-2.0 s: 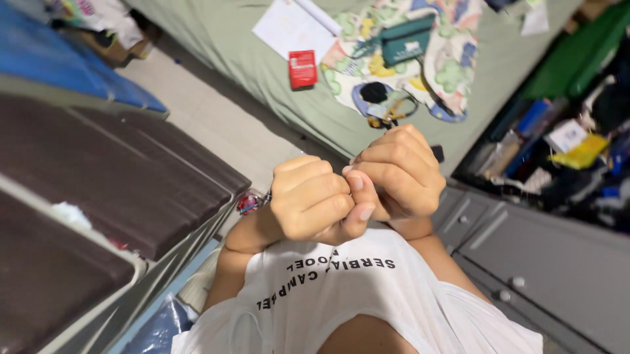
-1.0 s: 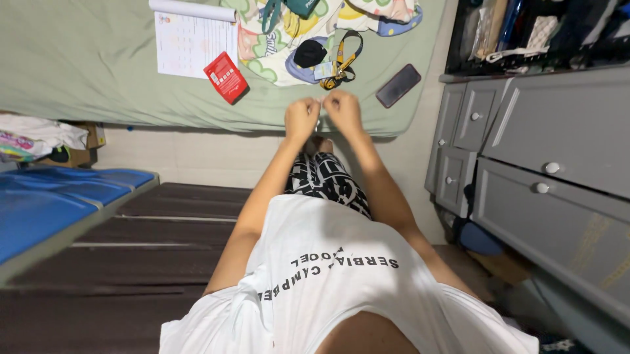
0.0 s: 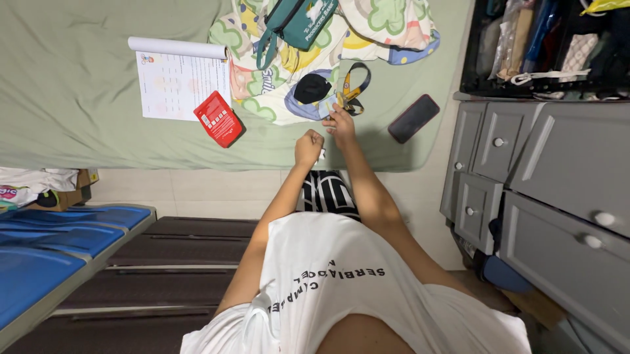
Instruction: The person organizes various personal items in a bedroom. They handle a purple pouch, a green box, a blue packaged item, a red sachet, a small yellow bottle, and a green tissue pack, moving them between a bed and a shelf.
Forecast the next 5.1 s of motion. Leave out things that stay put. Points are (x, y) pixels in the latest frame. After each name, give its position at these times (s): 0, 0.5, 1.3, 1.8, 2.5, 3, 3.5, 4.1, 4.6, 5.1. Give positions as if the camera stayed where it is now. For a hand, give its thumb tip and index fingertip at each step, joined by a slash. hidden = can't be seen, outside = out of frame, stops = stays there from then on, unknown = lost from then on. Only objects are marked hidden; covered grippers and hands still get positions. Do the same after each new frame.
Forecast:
yellow and navy lanyard: (348, 93) (334, 147) (414, 213) outside outside outside outside outside outside outside
crumpled white tissue: (321, 154) (328, 170) (336, 188) outside hidden hidden outside outside outside outside
left hand: (323, 135)/(322, 137) (344, 160)/(328, 113) (364, 215)/(358, 187) outside outside outside outside outside outside outside
right hand: (330, 109)/(331, 100) (341, 128)/(339, 123) (457, 201)/(457, 187) outside outside outside outside outside outside outside

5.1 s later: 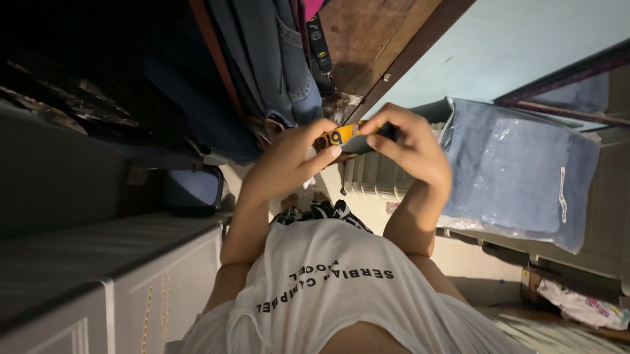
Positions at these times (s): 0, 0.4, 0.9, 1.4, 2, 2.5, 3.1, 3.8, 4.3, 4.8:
yellow and navy lanyard: (341, 135) (342, 126) (343, 104) (340, 103) (340, 103) hidden hidden hidden hidden hidden
crumpled white tissue: (310, 162) (336, 160) (364, 157) (387, 155) (457, 247) outside outside outside outside hidden
left hand: (334, 153)/(333, 134) (335, 132)/(331, 114) (337, 118)/(332, 101) (406, 130)/(401, 126) (480, 255)/(478, 249) outside outside outside outside outside
right hand: (373, 141)/(368, 131) (350, 138)/(343, 134) (349, 124)/(348, 106) (404, 139)/(408, 131) (472, 256)/(477, 255) outside outside outside outside outside

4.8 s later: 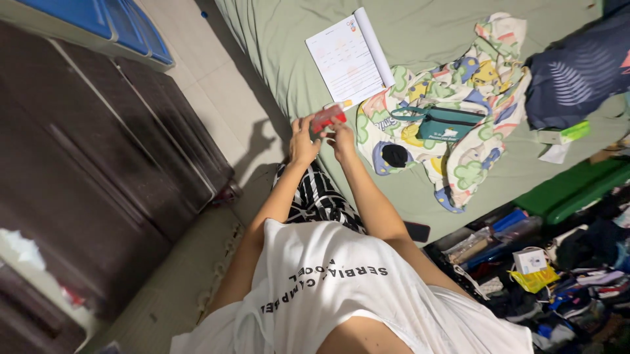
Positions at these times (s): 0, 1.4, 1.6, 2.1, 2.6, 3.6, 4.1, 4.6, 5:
red facial mask sachet: (328, 119) (173, 109) (167, 109) (203, 103) (233, 101) (222, 106) (235, 124) (164, 123) (184, 120)
crumpled white tissue: hidden (190, 172) (201, 169) (207, 143) (187, 140) (199, 124) (210, 105) (196, 145) (230, 107)
left hand: (320, 139)/(314, 117) (150, 148)/(150, 135) (159, 147)/(162, 140) (206, 147)/(195, 134) (228, 145)/(209, 119) (204, 136)/(220, 102) (197, 146)/(219, 116) (127, 171)/(144, 131) (129, 174)/(150, 135)
right hand: (333, 124)/(329, 115) (227, 164)/(221, 167) (221, 165)/(232, 158) (213, 142)/(214, 129) (199, 140)/(197, 133) (205, 126)/(199, 121) (212, 106)/(207, 95) (206, 143)/(196, 140) (231, 105)/(211, 89)

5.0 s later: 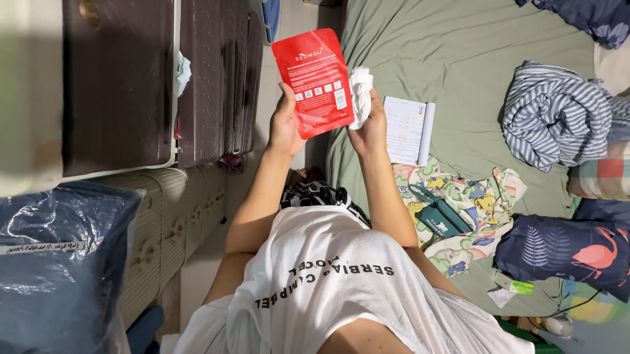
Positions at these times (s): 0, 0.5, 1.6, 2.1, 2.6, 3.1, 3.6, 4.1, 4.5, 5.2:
red facial mask sachet: (313, 83) (323, 85) (386, 112) (393, 115) (328, 95) (318, 99) outside outside outside outside
crumpled white tissue: (360, 95) (369, 88) (436, 138) (443, 141) (348, 146) (358, 65) outside outside outside outside
left hand: (282, 86)/(312, 74) (287, 89)/(320, 78) (333, 142)/(358, 117) (341, 143)/(365, 118) (342, 127)/(337, 82) (294, 101)/(318, 81) outside outside (322, 1)/(316, 1) outside
right hand: (363, 95)/(358, 77) (363, 106)/(350, 86) (416, 153)/(413, 115) (420, 159)/(418, 123) (353, 155)/(338, 133) (360, 72)/(354, 64) outside outside outside outside

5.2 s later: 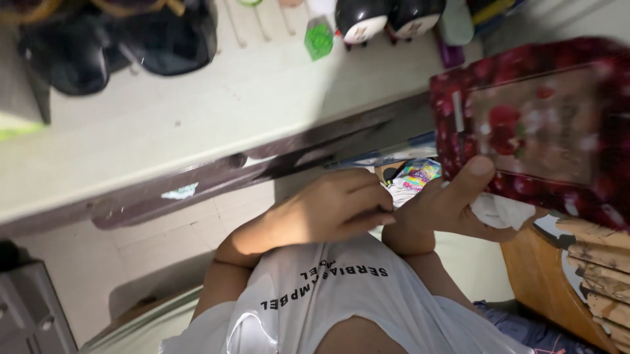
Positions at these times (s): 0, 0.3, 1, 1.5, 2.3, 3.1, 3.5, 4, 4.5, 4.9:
red facial mask sachet: (537, 133) (576, 52) outside outside outside outside outside hidden hidden hidden
crumpled white tissue: (502, 210) (531, 157) outside outside outside outside outside (406, 186) (221, 274) outside
left hand: (383, 226)/(381, 209) (422, 188)/(418, 168) (435, 8)/outside (438, 1)/outside outside (410, 0)/outside (405, 41)/outside (369, 143)/(370, 130) (176, 284)/(152, 270) outside
right hand: (477, 163)/(540, 169) (527, 99)/(600, 126) outside outside outside outside outside (359, 156)/(398, 154) (195, 298)/(205, 247) outside

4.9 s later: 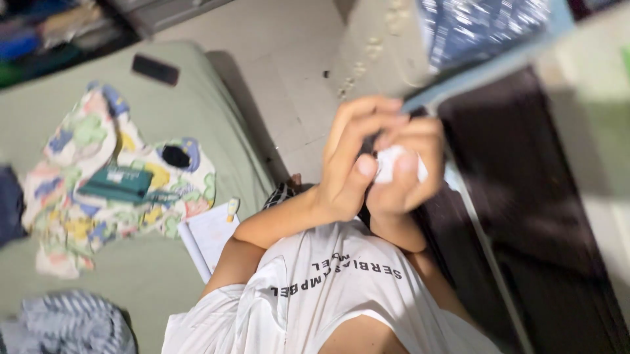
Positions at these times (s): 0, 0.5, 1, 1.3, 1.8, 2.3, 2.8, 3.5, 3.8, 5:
crumpled white tissue: (399, 164) (285, 157) (254, 155) (255, 174) (247, 194) (239, 214) (231, 206) hidden hidden hidden
small bottle with yellow cap: (232, 209) (232, 209) (232, 209) (232, 209) (232, 209) (232, 211) (221, 214) (172, 191) (145, 200) (144, 181)
left hand: (368, 161)/(391, 121) (214, 77)/(217, 64) (202, 150)/(217, 141) (216, 170)/(227, 167) (226, 207)/(231, 199) (217, 221)/(215, 215) (199, 212)/(206, 207) (162, 184)/(165, 186) (138, 193)/(139, 197) (138, 173)/(143, 180)
right hand: (402, 156)/(390, 146) (223, 72)/(226, 69) (232, 154)/(232, 150) (240, 178)/(242, 171) (237, 205)/(242, 203) (242, 208)/(236, 212) (227, 205)/(232, 207) (147, 187)/(145, 191) (135, 192)/(123, 197) (159, 161)/(160, 163)

